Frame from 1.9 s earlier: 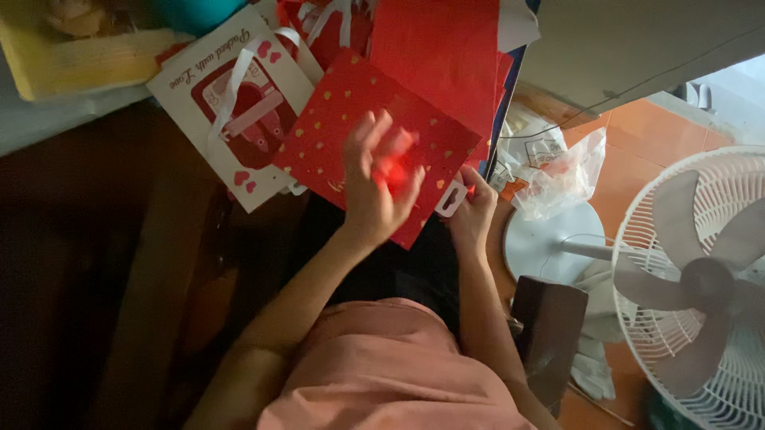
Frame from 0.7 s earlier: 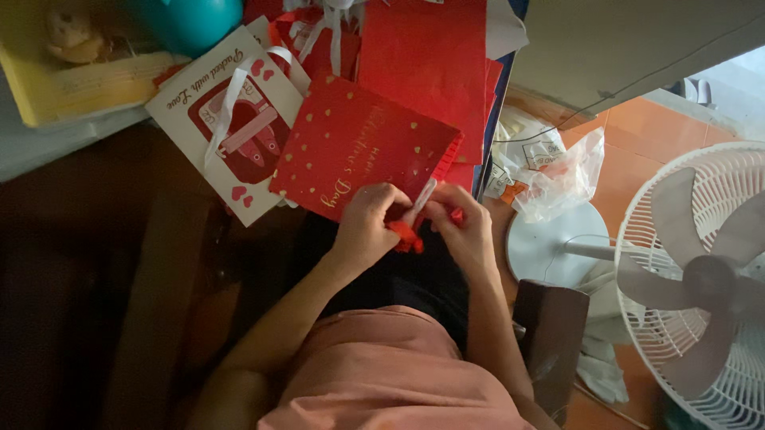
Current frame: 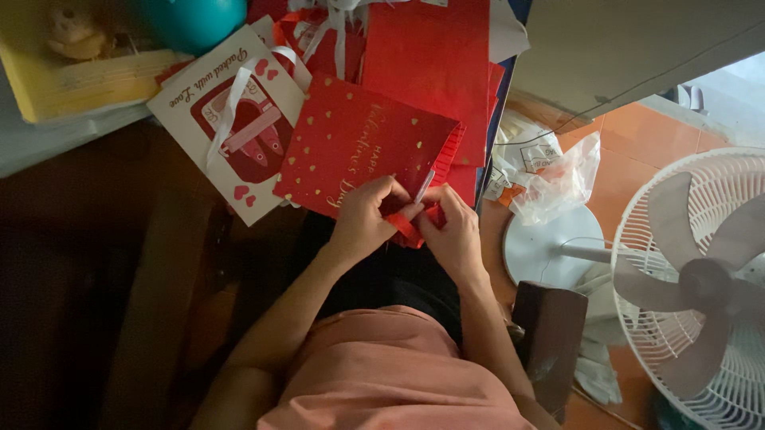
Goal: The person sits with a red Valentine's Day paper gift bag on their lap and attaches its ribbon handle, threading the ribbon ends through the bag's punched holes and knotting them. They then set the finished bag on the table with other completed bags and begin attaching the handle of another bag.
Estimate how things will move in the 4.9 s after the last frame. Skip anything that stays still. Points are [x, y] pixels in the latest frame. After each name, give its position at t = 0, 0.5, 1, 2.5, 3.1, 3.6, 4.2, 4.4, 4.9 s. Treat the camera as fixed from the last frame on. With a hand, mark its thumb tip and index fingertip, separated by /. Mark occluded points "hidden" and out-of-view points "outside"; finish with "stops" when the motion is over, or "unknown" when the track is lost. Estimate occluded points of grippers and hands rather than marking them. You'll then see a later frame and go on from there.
red ribbon handle: [409, 223] [431, 219] [436, 217] [438, 210] [439, 207] [440, 207] [441, 209] [469, 206] [452, 209]
left hand: [419, 207]/[402, 200] [408, 230]/[410, 191] [425, 240]/[412, 202] [420, 206]/[418, 195] stops
right hand: [420, 211]/[422, 198] [424, 211]/[429, 195] [426, 209]/[431, 202] [431, 204]/[437, 192] [427, 205]/[434, 193] [429, 209]/[436, 194] [427, 208]/[433, 195] [445, 197]/[448, 192] [440, 203]/[441, 192]

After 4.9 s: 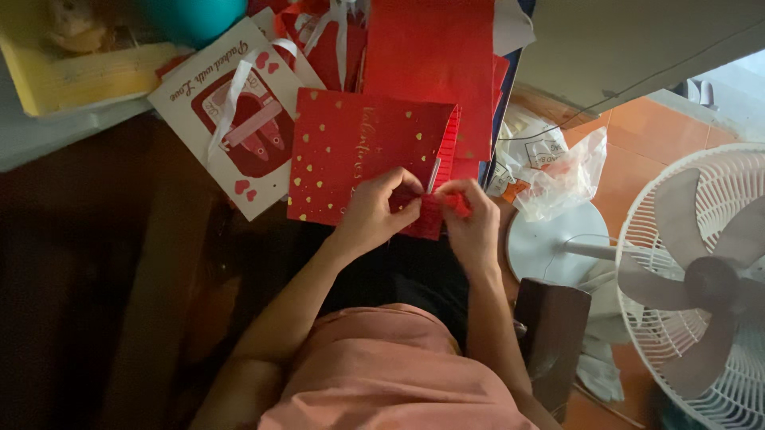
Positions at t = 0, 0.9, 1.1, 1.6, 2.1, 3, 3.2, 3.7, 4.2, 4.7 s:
red Valentine's gift bag with gold hearts: [372, 161] [372, 160] [372, 159] [370, 163] [369, 164] [369, 164] [370, 163] [370, 162] [370, 162] [402, 90]
red ribbon handle: [455, 204] [448, 202] [453, 204] [453, 205] [453, 205] [450, 206] [454, 206] [445, 205] [472, 202] [477, 192]
left hand: [420, 201]/[418, 191] [422, 204]/[419, 192] [428, 209]/[423, 192] [422, 203]/[417, 196] [419, 200]/[415, 197] [432, 201]/[418, 171] [442, 204]/[426, 162] [432, 197]/[422, 162] [416, 190]/[413, 166] [420, 205]/[420, 179]
right hand: [443, 198]/[444, 188] [430, 201]/[435, 189] [436, 195]/[442, 189] [439, 199]/[441, 190] [438, 198]/[441, 189] [439, 205]/[441, 192] [443, 208]/[437, 185] [436, 201]/[434, 187] [459, 190]/[452, 186] [454, 174]/[458, 176]

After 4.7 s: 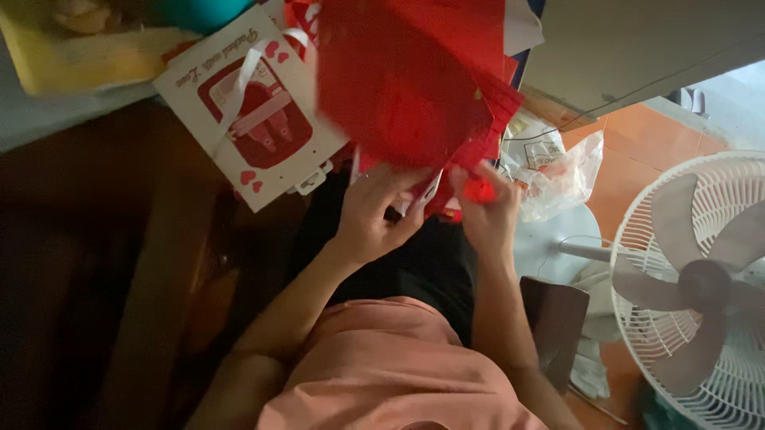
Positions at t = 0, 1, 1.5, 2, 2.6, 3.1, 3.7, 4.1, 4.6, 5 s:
red Valentine's gift bag with gold hearts: [412, 86] [302, 83] [298, 79] [290, 67] stops
red ribbon handle: [478, 191] [390, 120] [380, 131] [358, 169] [436, 124] [449, 128] [461, 138] [488, 126] [444, 135] [429, 170]
left hand: [422, 202]/[424, 176] [255, 123]/[235, 103] [243, 71]/[237, 59] [340, 91]/[346, 74] [422, 139]/[426, 131] [375, 93]/[386, 91] [375, 77]/[388, 67] [439, 138]/[453, 133] [417, 126]/[431, 122] [433, 143]/[424, 148]
right hand: [456, 172]/[460, 174] [390, 113]/[369, 81] [384, 128]/[366, 90] [349, 174]/[335, 158] [421, 111]/[420, 87] [482, 131]/[476, 124] [525, 112]/[518, 100] [483, 118]/[456, 94] [435, 159]/[434, 153] [441, 187]/[440, 178]

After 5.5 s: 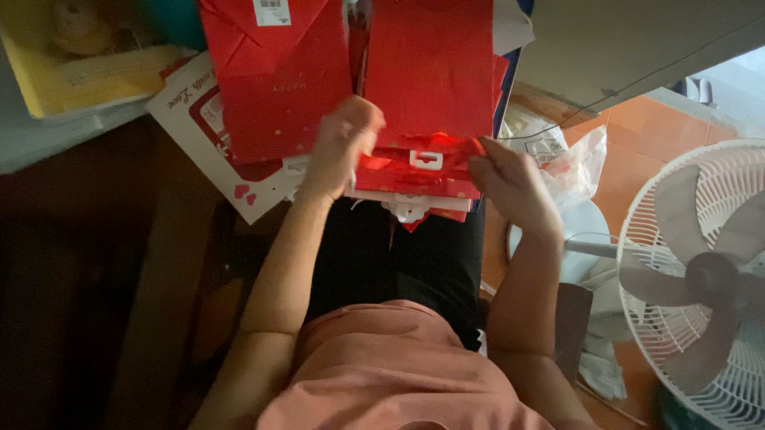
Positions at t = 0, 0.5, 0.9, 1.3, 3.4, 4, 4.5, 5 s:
red Valentine's gift bag with gold hearts: [281, 75] [281, 75] [281, 75] [281, 75] [271, 84] [254, 104] stops
red ribbon handle: [412, 165] [412, 173] [401, 163] [411, 149] hidden hidden hidden hidden
red Valentine's gift bag with gold hearts: [429, 74] [429, 74] [429, 74] [429, 74] [429, 74] [429, 74] [434, 84] [389, 137]
left hand: [373, 111]/[382, 128] [394, 121]/[388, 144] [340, 95]/[353, 113] [345, 91]/[354, 112] [389, 70]/[362, 15] [399, 131]/[404, 103] [411, 145]/[406, 139] [445, 181]/[429, 171]
right hand: [471, 161]/[471, 160] [458, 163]/[452, 156] [470, 171]/[460, 175] [522, 171]/[502, 161] [381, 98]/[387, 49] [409, 168]/[422, 121] [437, 174]/[453, 143] [456, 177]/[464, 157]

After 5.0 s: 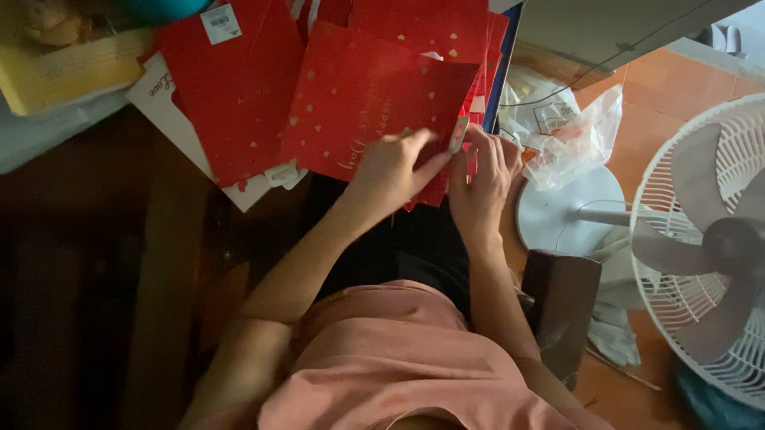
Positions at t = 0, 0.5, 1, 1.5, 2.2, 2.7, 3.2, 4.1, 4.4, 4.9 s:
red Valentine's gift bag with gold hearts: [380, 113] [364, 119] [357, 123] [363, 122] [365, 122] [364, 122] [364, 123] [360, 119] stops
red ribbon handle: hidden hidden hidden hidden [395, 130] [386, 124] [417, 142] [400, 133] stops
left hand: [447, 155]/[430, 146] [416, 132]/[414, 130] [415, 121]/[409, 131] [412, 127]/[406, 138] [390, 126]/[380, 138] [372, 123]/[362, 130] [380, 102]/[392, 110] [398, 99]/[395, 103] [426, 122]/[421, 96] [409, 99]/[402, 103]
right hand: [458, 151]/[466, 129] [447, 140]/[452, 102] [424, 125]/[427, 113] [437, 131]/[431, 127] [443, 123]/[441, 118] [461, 117]/[460, 129] [459, 114]/[457, 125] [447, 115]/[446, 123] [444, 117]/[443, 120] [443, 119]/[440, 120]

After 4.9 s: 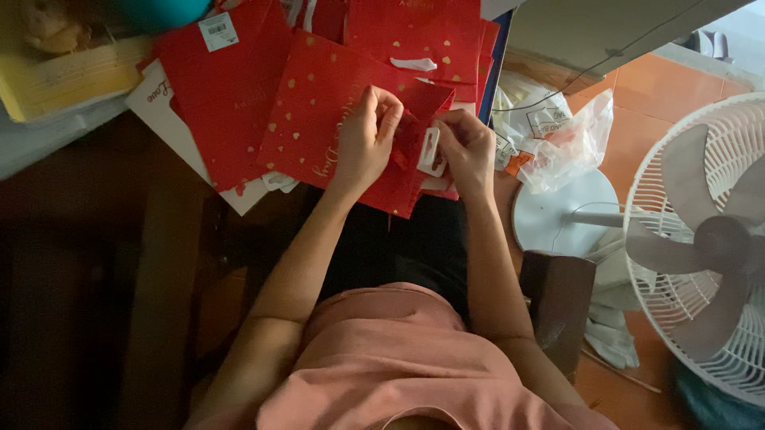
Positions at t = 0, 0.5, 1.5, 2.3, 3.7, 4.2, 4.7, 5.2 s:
red ribbon handle: [399, 134] [394, 123] [377, 123] [384, 141] [357, 119] hidden hidden hidden
left hand: [404, 104]/[397, 108] [403, 100]/[395, 102] [389, 100]/[391, 107] [417, 128]/[416, 93] [384, 101]/[362, 73] [426, 182]/[395, 154] [414, 150]/[396, 160] [413, 155]/[395, 159]
right hand: [438, 124]/[435, 125] [436, 126]/[433, 126] [444, 126]/[442, 114] [442, 125]/[444, 119] [429, 131]/[435, 112] [430, 131]/[432, 114] [414, 172]/[415, 154] [412, 169]/[416, 155]

